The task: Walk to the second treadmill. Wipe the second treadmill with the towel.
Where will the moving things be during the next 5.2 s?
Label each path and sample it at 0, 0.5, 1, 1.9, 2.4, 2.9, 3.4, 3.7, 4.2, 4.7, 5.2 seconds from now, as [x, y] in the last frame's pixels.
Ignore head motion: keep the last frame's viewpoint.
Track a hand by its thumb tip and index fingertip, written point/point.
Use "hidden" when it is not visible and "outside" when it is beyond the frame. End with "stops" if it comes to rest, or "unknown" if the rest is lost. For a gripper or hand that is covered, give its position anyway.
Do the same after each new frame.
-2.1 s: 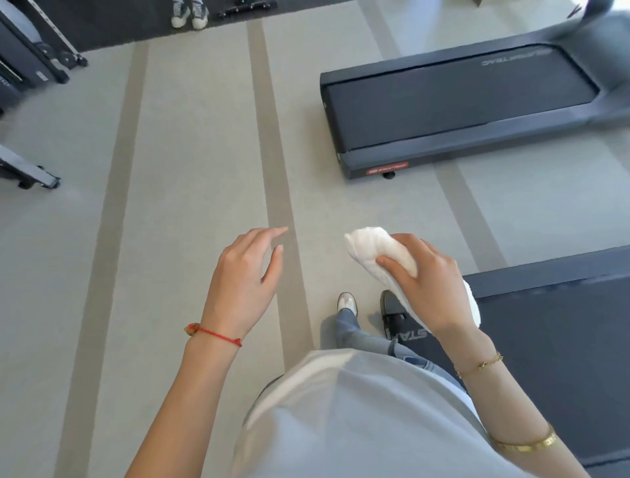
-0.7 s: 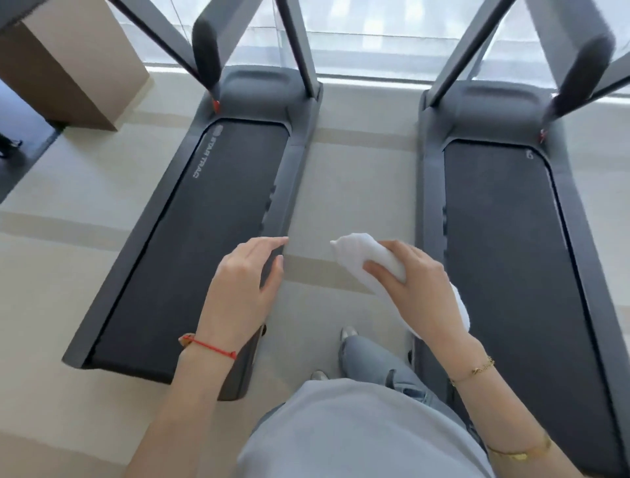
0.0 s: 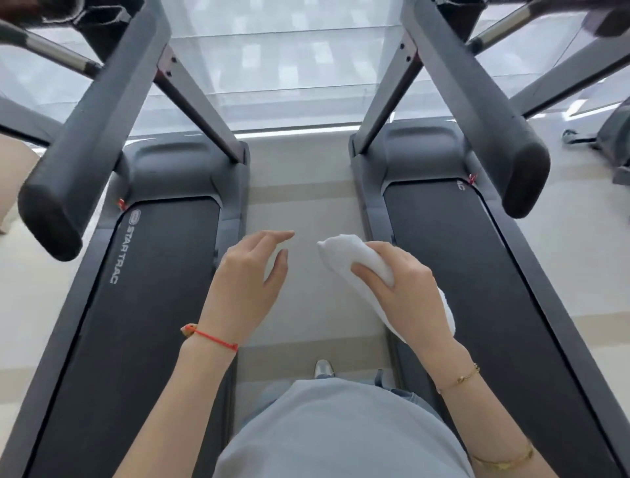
white towel: [366, 268] [410, 158] [485, 80] [501, 116] [508, 110] [479, 75] [453, 45] [448, 37] [441, 28] [446, 31] [463, 59]
left hand: [280, 252]/[288, 236] [356, 136]/[368, 128] [436, 66]/[453, 61] [483, 82]/[498, 82] [483, 68]/[499, 69] [452, 32]/[465, 30] [438, 8]/[449, 9] [435, 7]/[442, 14] [433, 9]/[441, 15] [434, 9]/[443, 13] [447, 28]/[457, 34]
right hand: [358, 265]/[363, 252] [416, 145]/[418, 143] [494, 67]/[514, 64] [506, 89]/[522, 107] [511, 87]/[513, 116] [490, 53]/[483, 78] [464, 24]/[459, 46] [456, 17]/[455, 38] [448, 6]/[449, 28] [450, 13]/[453, 34] [475, 40]/[474, 61]

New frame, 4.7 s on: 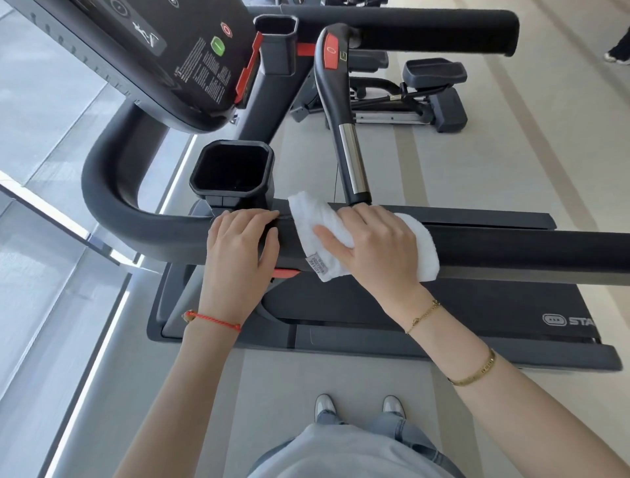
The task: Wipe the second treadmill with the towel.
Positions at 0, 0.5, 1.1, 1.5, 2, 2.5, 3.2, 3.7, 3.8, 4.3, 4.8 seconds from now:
white towel: [350, 239] [445, 246] [593, 252] outside outside outside outside outside outside outside outside
left hand: [267, 229]/[272, 217] [366, 239]/[370, 227] [514, 239]/[509, 232] [576, 236]/[562, 235] [581, 231]/[565, 236] [576, 232]/[557, 238] stops
right hand: [324, 219]/[350, 228] [428, 220]/[448, 234] [584, 224]/[592, 240] outside outside [629, 232]/outside outside outside outside outside outside

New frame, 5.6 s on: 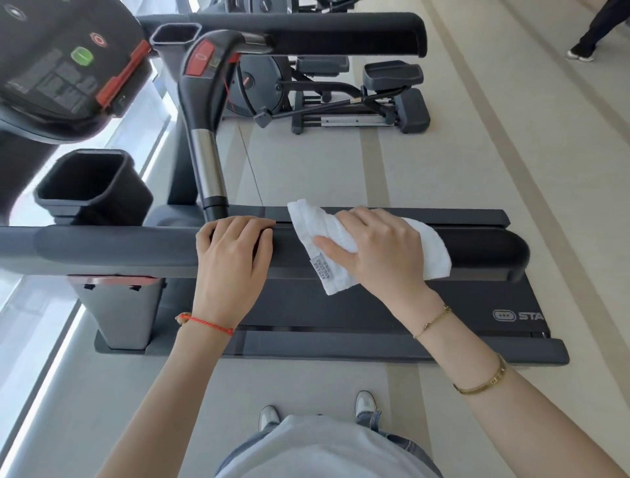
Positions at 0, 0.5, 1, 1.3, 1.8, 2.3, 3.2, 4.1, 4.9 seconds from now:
white towel: [354, 246] [245, 245] [142, 243] [143, 241] [90, 240] [95, 170] [106, 156] [105, 158] [118, 164]
left hand: [260, 230]/[269, 227] [141, 232]/[156, 224] [53, 235]/[69, 223] [21, 241]/[40, 221] [2, 231]/[28, 235] [3, 178]/[16, 162] [41, 167]/[52, 151] stops
right hand: [323, 229]/[347, 224] [211, 224]/[245, 222] [99, 234]/[141, 218] [102, 237]/[144, 220] [37, 233]/[91, 225] [74, 141]/[111, 174] [94, 143]/[99, 135] [96, 156]/[97, 150] [106, 156]/[120, 147]

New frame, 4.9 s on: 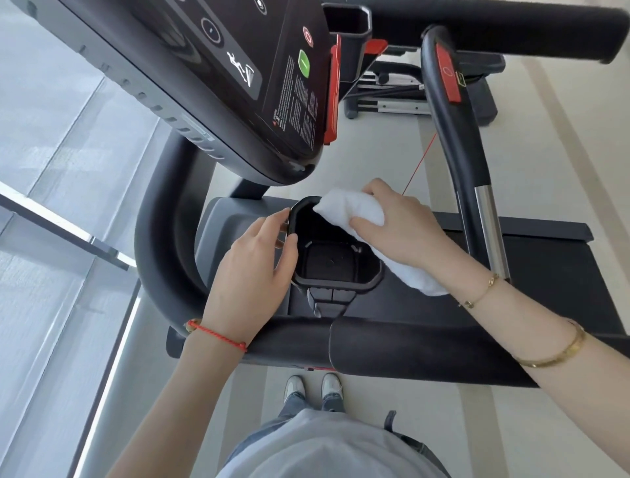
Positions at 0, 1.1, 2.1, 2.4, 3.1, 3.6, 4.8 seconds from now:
white towel: [366, 225] [384, 233] [361, 256] [362, 211] [342, 212] [328, 212] [360, 220]
right hand: [356, 215]/[365, 201] [379, 237]/[382, 212] [366, 256]/[354, 241] [360, 200]/[362, 171] [336, 214]/[341, 197] [319, 215]/[323, 201] [355, 219]/[356, 202]

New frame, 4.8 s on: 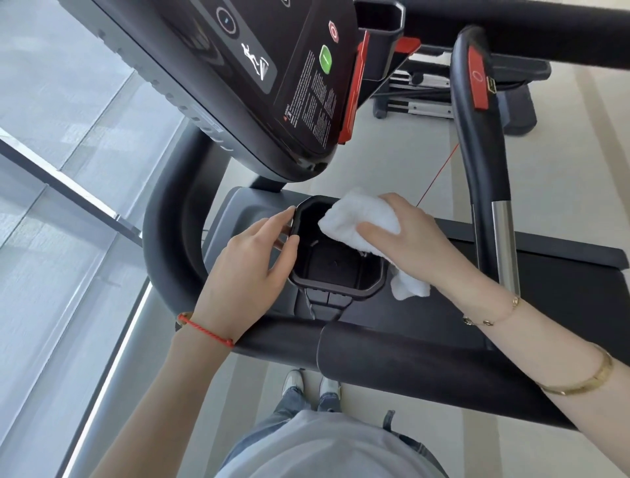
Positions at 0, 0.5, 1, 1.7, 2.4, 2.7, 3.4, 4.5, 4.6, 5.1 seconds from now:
white towel: [366, 225] [378, 254] [337, 242] [369, 235] [341, 218] [342, 217] [367, 241] [307, 230] [305, 238] [326, 216]
left hand: [294, 238]/[294, 207] [284, 246]/[293, 216] [280, 248]/[293, 219] [280, 247]/[291, 216] [292, 247]/[295, 214] [290, 248]/[294, 214] [290, 250]/[293, 216] [279, 247]/[273, 249] [281, 249]/[275, 252] [292, 249]/[289, 224]
right hand: [361, 223]/[364, 206] [381, 253]/[389, 212] [308, 248]/[325, 248] [343, 265]/[352, 268] [338, 212]/[331, 185] [340, 211]/[337, 201] [362, 236]/[382, 206] [304, 231]/[285, 220] [298, 241]/[283, 230] [321, 221]/[309, 193]

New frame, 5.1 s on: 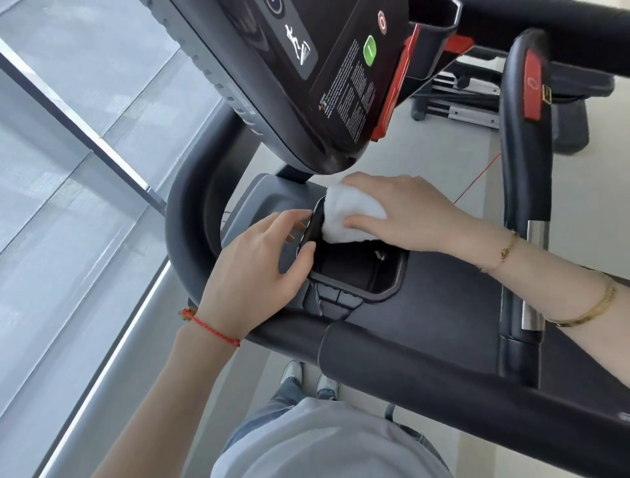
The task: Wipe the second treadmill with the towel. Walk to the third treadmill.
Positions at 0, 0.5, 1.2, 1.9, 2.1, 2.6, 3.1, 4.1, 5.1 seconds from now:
white towel: [350, 212] [382, 222] [390, 228] [399, 236] [388, 269] [340, 290] [361, 286] outside hidden
left hand: [311, 241]/[312, 215] [319, 230]/[327, 189] [319, 231]/[331, 186] [317, 231]/[329, 188] [304, 234]/[324, 194] [302, 237]/[327, 197] [301, 256]/[317, 225] outside outside
right hand: [344, 217]/[336, 186] [379, 212]/[386, 213] [388, 213]/[403, 218] [405, 222]/[401, 212] [385, 263]/[381, 215] [313, 287]/[347, 289] [351, 280]/[372, 268] outside unknown

